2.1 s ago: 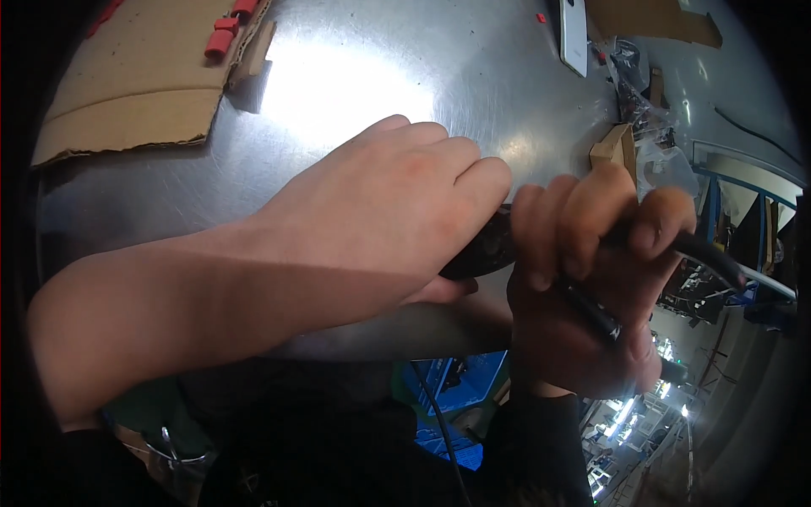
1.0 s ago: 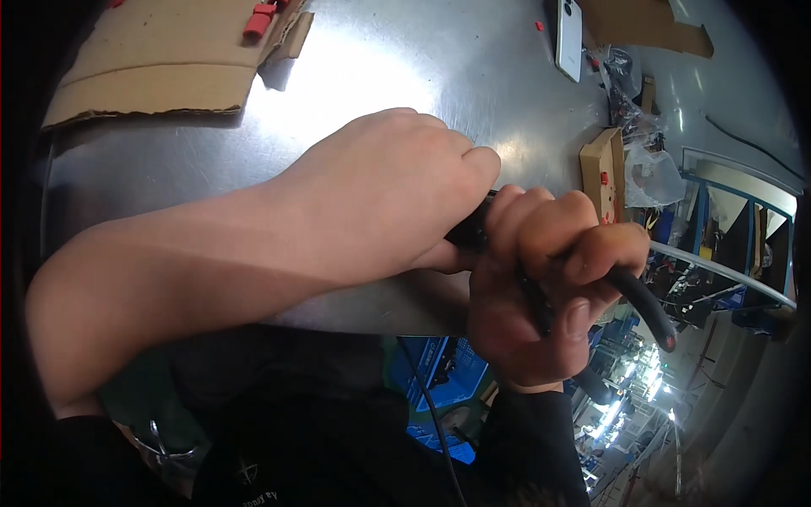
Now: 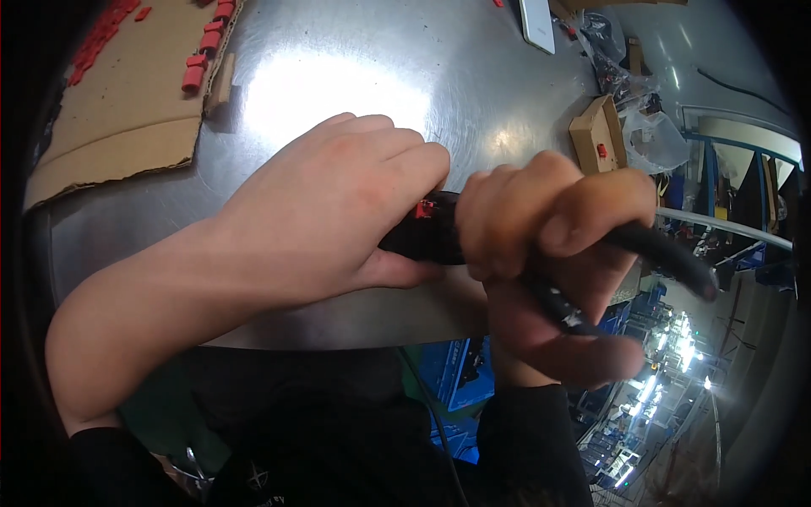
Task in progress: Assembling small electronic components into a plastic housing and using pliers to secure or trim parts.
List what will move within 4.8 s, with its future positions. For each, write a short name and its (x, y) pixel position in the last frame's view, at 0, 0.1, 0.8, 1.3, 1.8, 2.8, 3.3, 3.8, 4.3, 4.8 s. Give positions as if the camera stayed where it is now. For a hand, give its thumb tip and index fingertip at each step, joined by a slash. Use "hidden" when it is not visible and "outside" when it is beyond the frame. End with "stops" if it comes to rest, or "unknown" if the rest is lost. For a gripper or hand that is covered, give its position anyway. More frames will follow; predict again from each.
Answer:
black-handled cutting pliers: (558, 266) (561, 242) (481, 153) (527, 154) (609, 230) (559, 266) (563, 289) (551, 272) (565, 294) (643, 257)
black oval fan housing: (412, 229) (417, 228) (346, 163) (434, 145) (390, 205) (407, 210) (409, 209) (420, 206) (420, 208) (402, 224)
left hand: (411, 264)/(421, 201) (411, 258)/(420, 196) (395, 119)/(432, 29) (437, 187)/(449, 74) (398, 247)/(411, 157) (387, 258)/(420, 163) (389, 253)/(415, 158) (388, 251)/(413, 164) (382, 252)/(411, 166) (385, 243)/(397, 180)
right hand: (657, 407)/(563, 226) (701, 342)/(584, 196) (419, 165)/(457, 118) (492, 129)/(481, 126) (691, 346)/(653, 128) (632, 448)/(633, 211) (629, 479)/(586, 238) (641, 461)/(628, 230) (637, 451)/(576, 249) (700, 303)/(565, 278)

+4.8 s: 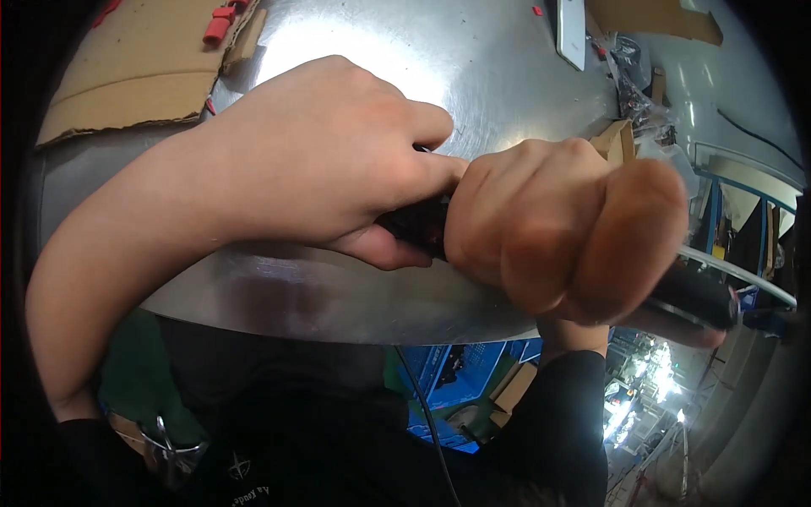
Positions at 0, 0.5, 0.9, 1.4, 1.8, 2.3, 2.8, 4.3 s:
black-handled cutting pliers: (672, 289) (691, 360) (687, 381) (594, 257) (581, 273) (578, 277) (581, 286) (586, 293)
black oval fan housing: (416, 218) (439, 237) (458, 247) (437, 198) (444, 202) (451, 198) (464, 200) (428, 205)
left hand: (395, 236)/(417, 171) (395, 246)/(428, 184) (415, 247)/(439, 188) (404, 238)/(447, 162) (390, 237)/(453, 161) (389, 230)/(449, 155) (388, 224)/(445, 151) (390, 241)/(444, 157)
right hand: (713, 340)/(601, 301) (730, 307)/(579, 383) (727, 386)/(548, 397) (684, 418)/(711, 183) (621, 457)/(703, 221) (613, 455)/(685, 223) (596, 467)/(681, 243) (605, 452)/(697, 264)

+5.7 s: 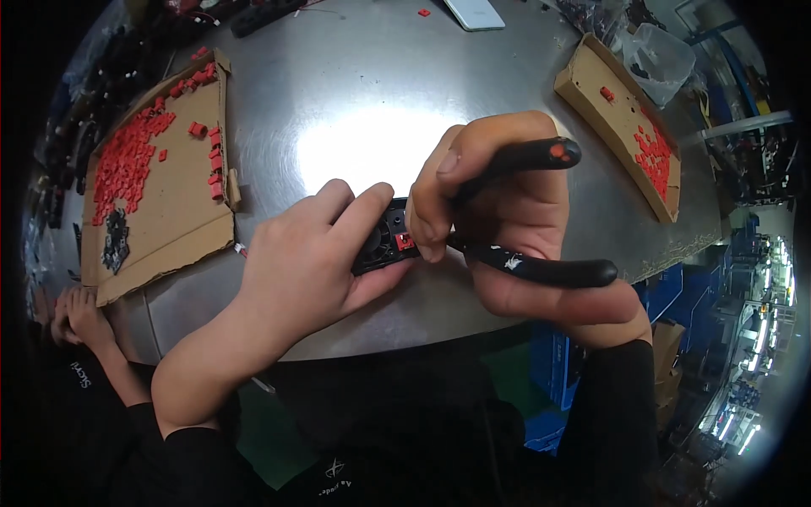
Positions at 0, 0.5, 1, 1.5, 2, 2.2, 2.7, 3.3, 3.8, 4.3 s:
black-handled cutting pliers: (494, 222) (490, 227) (476, 298) (437, 108) (436, 96) stops
black oval fan housing: (380, 238) (383, 239) (370, 229) (358, 203) (336, 201) (345, 211) (349, 218) (333, 236) (333, 257) (221, 102)
left hand: (394, 265)/(386, 195) (395, 267)/(386, 196) (400, 286)/(395, 225) (375, 233)/(365, 153) (316, 188)/(362, 148) (323, 193)/(378, 167) (347, 206)/(377, 140) (302, 167)/(379, 220) (311, 196)/(357, 221) (218, 136)/(198, 100)
right hand: (631, 360)/(457, 161) (624, 358)/(460, 170) (552, 426)/(366, 278) (407, 156)/(423, 55) (387, 206)/(373, 94) (385, 211)/(386, 132) (380, 208)/(414, 188) (386, 226)/(419, 177) (394, 278)/(368, 194) (394, 172)/(379, 126)

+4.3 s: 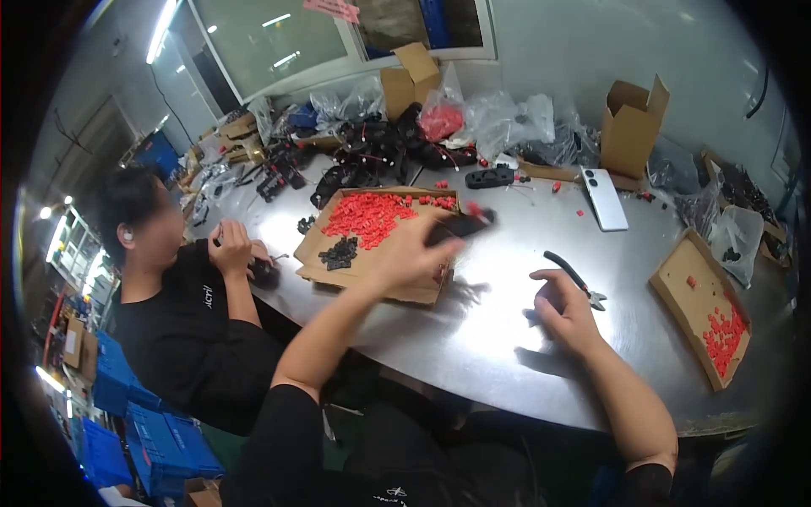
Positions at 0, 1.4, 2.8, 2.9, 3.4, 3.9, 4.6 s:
black oval fan housing: hidden hidden (551, 317) (552, 315) (547, 310) (547, 303) (553, 290)
left hand: (449, 246)/(442, 218) (406, 173)/(389, 162) (436, 233)/(447, 201) (442, 224)/(443, 194) (393, 166)/(407, 164) (535, 287)/(532, 279) (532, 284)/(525, 284)
right hand: (531, 306)/(532, 280) (531, 299)/(526, 299) (567, 283)/(563, 288) (572, 279)/(565, 285) (563, 283)/(558, 286) (567, 292)/(565, 291) (581, 278)/(573, 275)

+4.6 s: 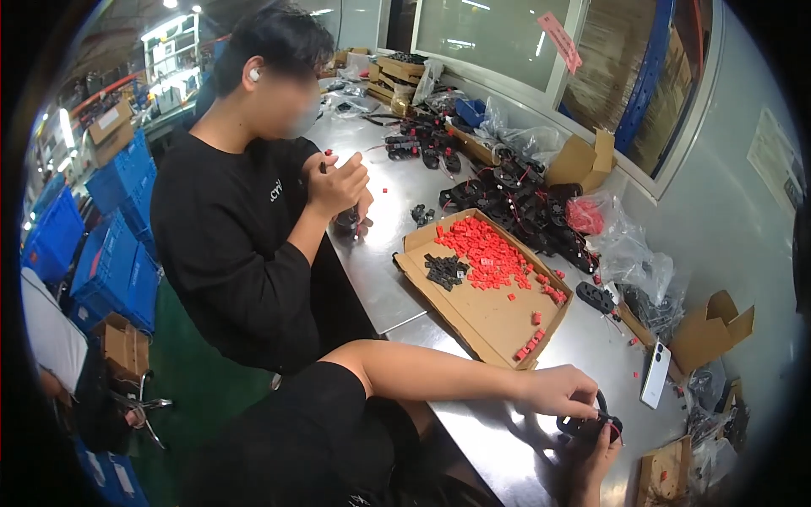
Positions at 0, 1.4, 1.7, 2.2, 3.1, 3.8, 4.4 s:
black oval fan housing: (588, 427) (578, 415) (553, 414) (552, 423) (555, 405) (557, 419) (558, 415)
red push-button switch: hidden hidden hidden (576, 431) (577, 431) (578, 431) (545, 438)
left hand: (590, 419)/(581, 413) (540, 316)/(537, 310) (577, 352)/(575, 346) (567, 424)/(577, 420) (582, 371)/(584, 403) (590, 393)/(583, 409) (588, 387)/(591, 380)
right hand: (607, 430)/(601, 422) (604, 426)/(602, 420) (581, 428)/(582, 428) (546, 439)/(572, 419) (569, 437)/(577, 429) (570, 438)/(582, 427) (540, 449)/(553, 441)

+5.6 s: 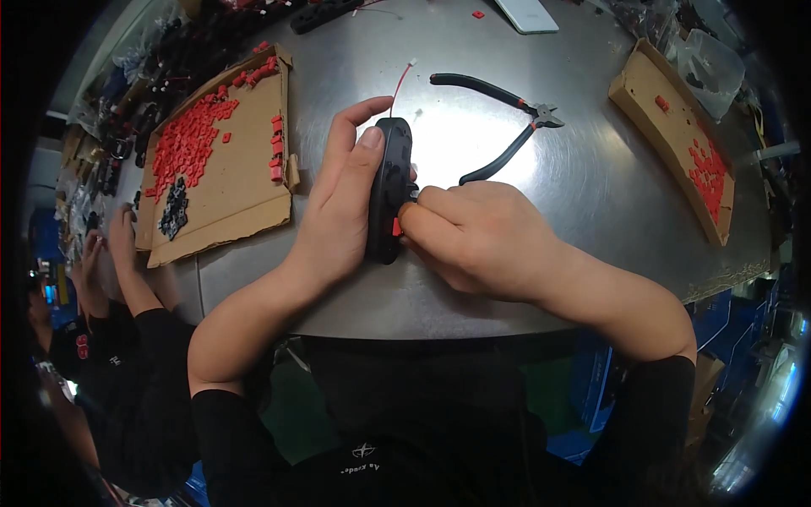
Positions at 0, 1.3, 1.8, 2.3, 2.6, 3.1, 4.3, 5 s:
black oval fan housing: (390, 190) (381, 184) (388, 178) (396, 166) (414, 209) (412, 222) (423, 209) (425, 182)
red push-button switch: (399, 226) (416, 221) (407, 216) (397, 214) (391, 213) (381, 211) (388, 183) (393, 159)
left hand: (375, 125)/(391, 107) (363, 166)/(355, 76) (375, 151)/(368, 89) (412, 181)/(395, 87) (425, 229)/(388, 80) (390, 270)/(414, 148) (366, 202)/(364, 162) (369, 181)/(359, 155)
right hand: (414, 243)/(427, 234) (415, 238)/(429, 230) (410, 232)/(444, 224) (422, 229)/(445, 203) (432, 223)/(406, 173) (447, 260)/(407, 186) (437, 267)/(431, 151) (435, 256)/(428, 137)

